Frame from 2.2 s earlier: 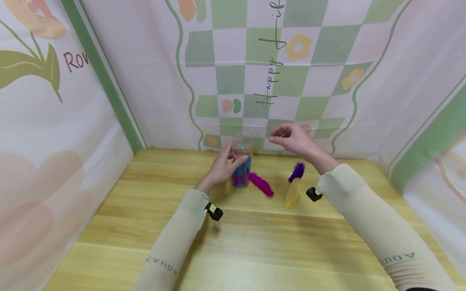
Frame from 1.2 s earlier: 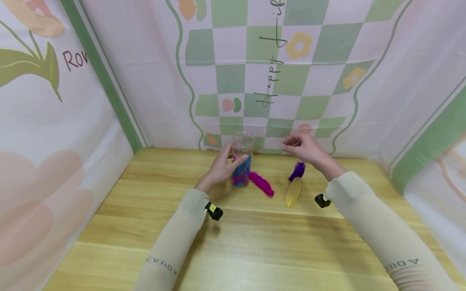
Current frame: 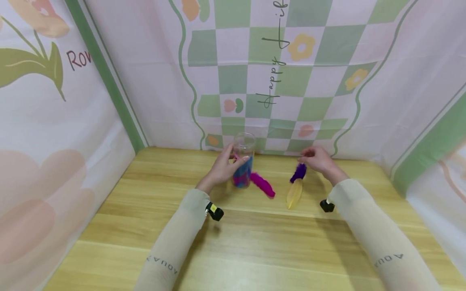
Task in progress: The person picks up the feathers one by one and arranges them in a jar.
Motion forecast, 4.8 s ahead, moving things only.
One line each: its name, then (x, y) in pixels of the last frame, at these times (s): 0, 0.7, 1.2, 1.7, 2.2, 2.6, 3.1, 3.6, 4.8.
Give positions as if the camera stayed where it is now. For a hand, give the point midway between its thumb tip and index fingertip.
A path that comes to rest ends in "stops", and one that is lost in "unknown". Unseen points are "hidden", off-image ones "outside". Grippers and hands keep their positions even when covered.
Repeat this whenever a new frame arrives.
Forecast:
purple feather: (299, 172) (299, 172) (299, 173) (298, 172) (297, 170) (299, 169) (302, 167) (299, 160) (284, 150)
right hand: (310, 156) (315, 160) (314, 165) (313, 165) (311, 164) (312, 164) (315, 162) (314, 152) (300, 139)

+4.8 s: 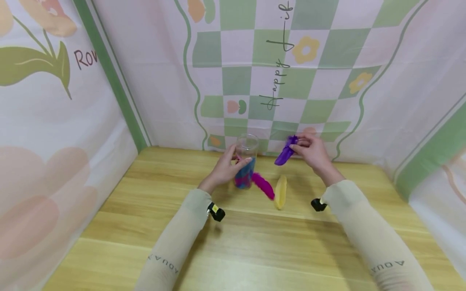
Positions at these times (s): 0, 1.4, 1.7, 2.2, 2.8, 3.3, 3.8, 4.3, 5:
purple feather: (286, 152) (268, 135) (262, 128) (256, 127) (251, 146) (249, 153) stops
right hand: (302, 142) (283, 120) (279, 113) (271, 113) (262, 132) (260, 138) (263, 137) (273, 137) (279, 142)

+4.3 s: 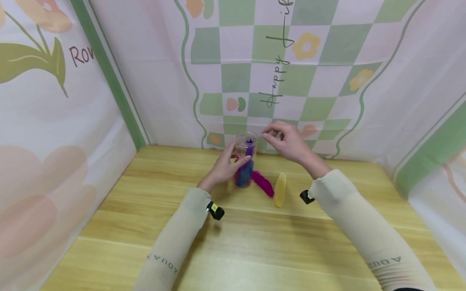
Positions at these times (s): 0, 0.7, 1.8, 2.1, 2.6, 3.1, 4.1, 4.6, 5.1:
right hand: (273, 135) (279, 141) (277, 153) (278, 157) (275, 168) (272, 174) (263, 174) (264, 173) (267, 171)

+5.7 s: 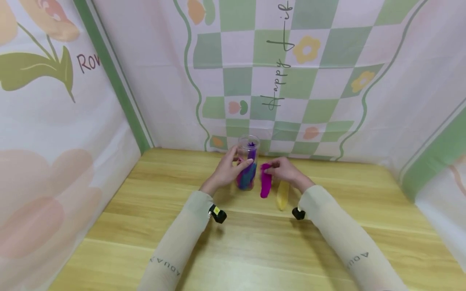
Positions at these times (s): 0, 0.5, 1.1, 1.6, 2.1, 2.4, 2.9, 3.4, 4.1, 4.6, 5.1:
magenta feather: (266, 180) (267, 175) (273, 166) (277, 155) (278, 143) (275, 138) (270, 129) (258, 134) (252, 146) (250, 158) (250, 158)
right hand: (274, 170) (280, 164) (286, 156) (291, 145) (293, 132) (292, 127) (285, 117) (272, 123) (265, 133) (264, 138) (268, 138)

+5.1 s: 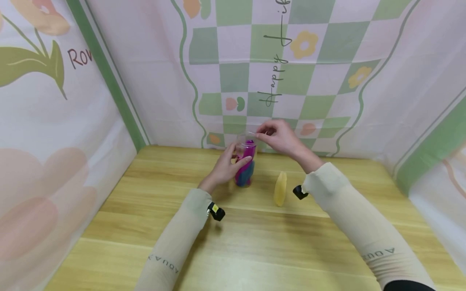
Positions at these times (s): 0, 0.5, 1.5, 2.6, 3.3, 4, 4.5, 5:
right hand: (266, 135) (273, 141) (285, 181) (290, 187) (274, 183) (277, 181) (281, 174) (284, 163)

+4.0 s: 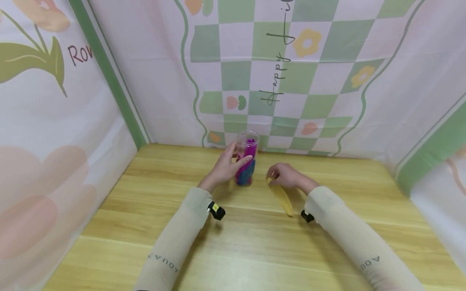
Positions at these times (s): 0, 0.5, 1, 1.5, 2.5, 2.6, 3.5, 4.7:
yellow feather: (282, 196) (275, 194) (274, 183) (273, 173) (272, 155) (272, 152) (266, 125) (254, 134)
right hand: (278, 181) (282, 174) (285, 162) (288, 153) (290, 133) (291, 130) (290, 102) (268, 120)

